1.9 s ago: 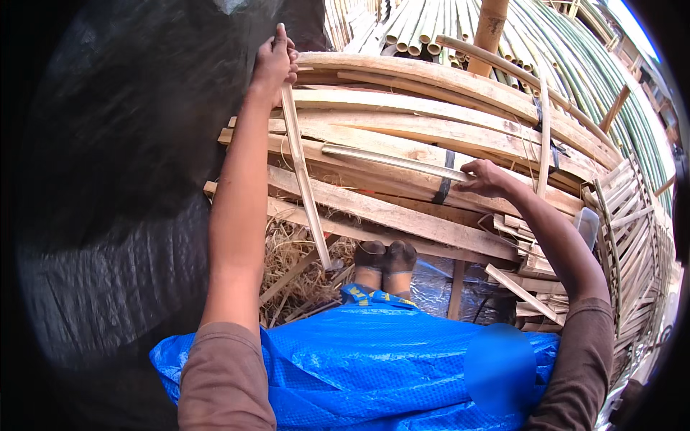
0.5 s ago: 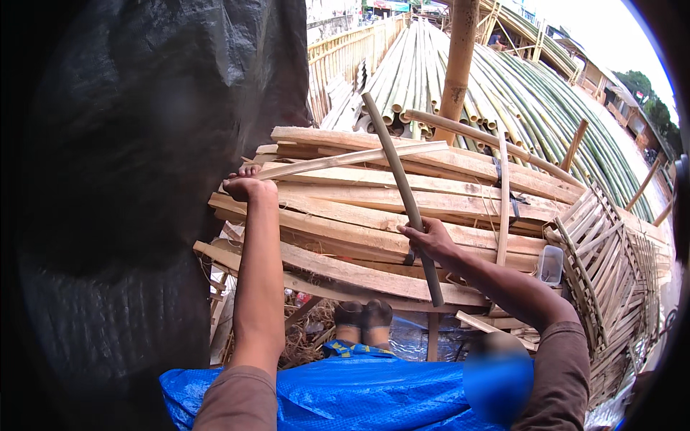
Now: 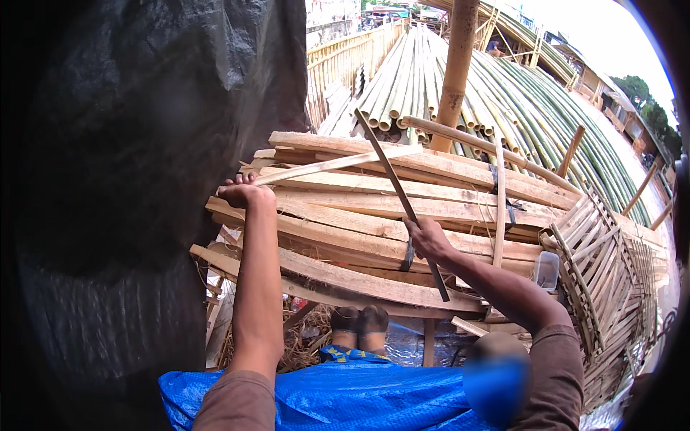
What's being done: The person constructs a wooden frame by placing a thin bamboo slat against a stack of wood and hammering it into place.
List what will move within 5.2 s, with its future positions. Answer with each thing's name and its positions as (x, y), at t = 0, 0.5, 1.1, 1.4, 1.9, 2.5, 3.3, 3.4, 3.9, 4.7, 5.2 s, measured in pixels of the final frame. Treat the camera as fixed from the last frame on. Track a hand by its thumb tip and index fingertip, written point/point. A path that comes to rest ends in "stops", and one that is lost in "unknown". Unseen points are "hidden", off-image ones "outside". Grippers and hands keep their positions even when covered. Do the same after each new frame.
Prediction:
pale flat bamboo slat: (334, 164) (343, 180) (381, 204) (387, 202) (371, 206) (367, 205) (374, 192) (373, 192) (374, 191) (398, 218) (400, 223)
green-backed bamboo slat: (404, 201) (392, 197) (370, 208) (363, 210) (365, 210) (363, 199) (374, 185) (373, 185) (375, 185) (398, 213) (400, 201)
left hand: (223, 187)/(232, 185) (228, 180)/(239, 181) (251, 182)/(275, 169) (237, 183)/(266, 183) (241, 178)/(247, 180) (229, 182)/(236, 184) (241, 179)/(265, 170) (239, 180)/(265, 169) (269, 168)/(277, 168) (302, 202)/(310, 204) (309, 200)/(311, 204)
right hand: (405, 220)/(413, 234) (401, 215)/(415, 227) (405, 231)/(411, 216) (411, 229)/(416, 210) (442, 233)/(452, 221) (457, 199)/(452, 208) (469, 194)/(467, 199) (468, 194)/(468, 195) (480, 195)/(474, 203) (481, 210)/(491, 214) (491, 185)/(493, 194)

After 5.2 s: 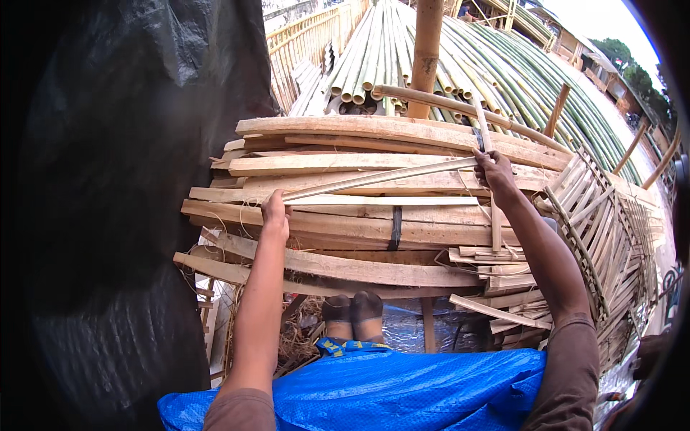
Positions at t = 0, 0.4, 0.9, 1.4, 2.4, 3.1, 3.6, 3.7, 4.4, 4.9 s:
green-backed bamboo slat: (377, 177) (357, 170) (304, 247) (281, 278) (274, 296) (272, 297) (271, 288) (271, 289) (269, 286) (260, 275)
left hand: (281, 188)/(284, 192) (243, 165)/(255, 175) (229, 161)/(237, 157) (288, 209)/(282, 199) (294, 224)/(287, 207) (294, 224)/(287, 207) (290, 221)/(286, 204) (290, 222)/(286, 205) (289, 224)/(285, 207) (276, 217)/(277, 208)
right hand: (474, 149)/(477, 158) (465, 176)/(464, 180) (385, 315)/(378, 320) (383, 336)/(380, 334) (390, 335)/(387, 333) stops

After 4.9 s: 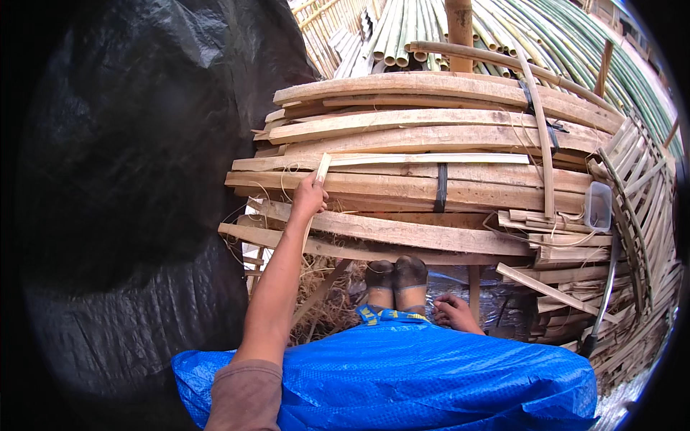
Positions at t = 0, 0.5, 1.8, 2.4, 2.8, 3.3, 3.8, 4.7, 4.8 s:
green-backed bamboo slat: (304, 239) (307, 247) (311, 248) (312, 248) (312, 248) (312, 248) (314, 250) (314, 256) (314, 256)

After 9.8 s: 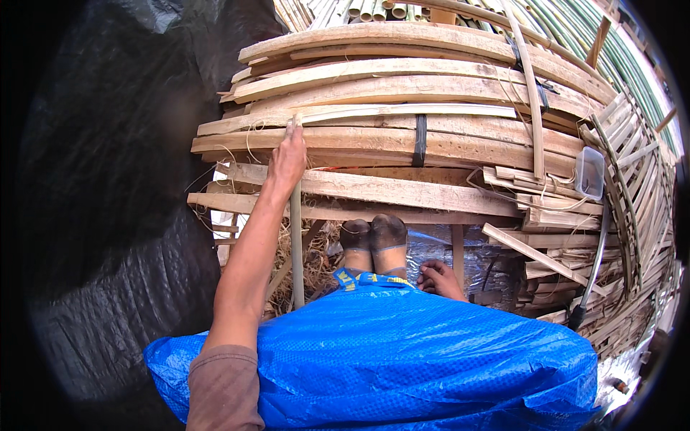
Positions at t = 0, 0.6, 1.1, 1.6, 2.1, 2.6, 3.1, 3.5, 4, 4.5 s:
pale flat bamboo slat: (410, 109) (410, 109) (410, 109) (410, 109) (410, 109) (410, 109) (394, 112) (398, 113) (417, 112) (433, 107)
green-backed bamboo slat: (295, 213) (297, 213) (295, 213) (301, 213) (296, 214) (295, 209) (294, 213) (294, 212) (295, 210) (310, 208)
left hand: (300, 139)/(298, 127) (301, 140)/(297, 127) (297, 142)/(297, 121) (297, 142)/(299, 119) (299, 138)/(299, 120) (300, 138)/(299, 120) (302, 140)/(299, 122) (302, 140)/(299, 122) (313, 129)/(315, 112) (328, 119)/(333, 101)
right hand: (424, 267)/(421, 266) (424, 267)/(421, 266) (424, 267)/(422, 266) (424, 267)/(422, 266) (424, 268)/(421, 267) (431, 259)/(427, 247) (485, 129)/(490, 108) (502, 130)/(497, 115) (520, 140)/(514, 123) (531, 135)/(529, 118)

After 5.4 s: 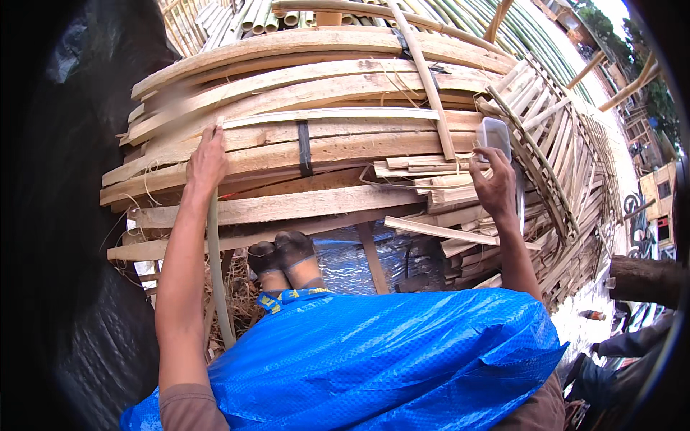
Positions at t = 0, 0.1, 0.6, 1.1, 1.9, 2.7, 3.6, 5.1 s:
right hand: (473, 162)/(478, 151) (486, 179)/(491, 168) (500, 151)/(499, 145) (498, 144)/(498, 142) (499, 146)/(495, 143) (500, 154)/(497, 148) (497, 134)/(499, 128) (499, 154)/(495, 151)

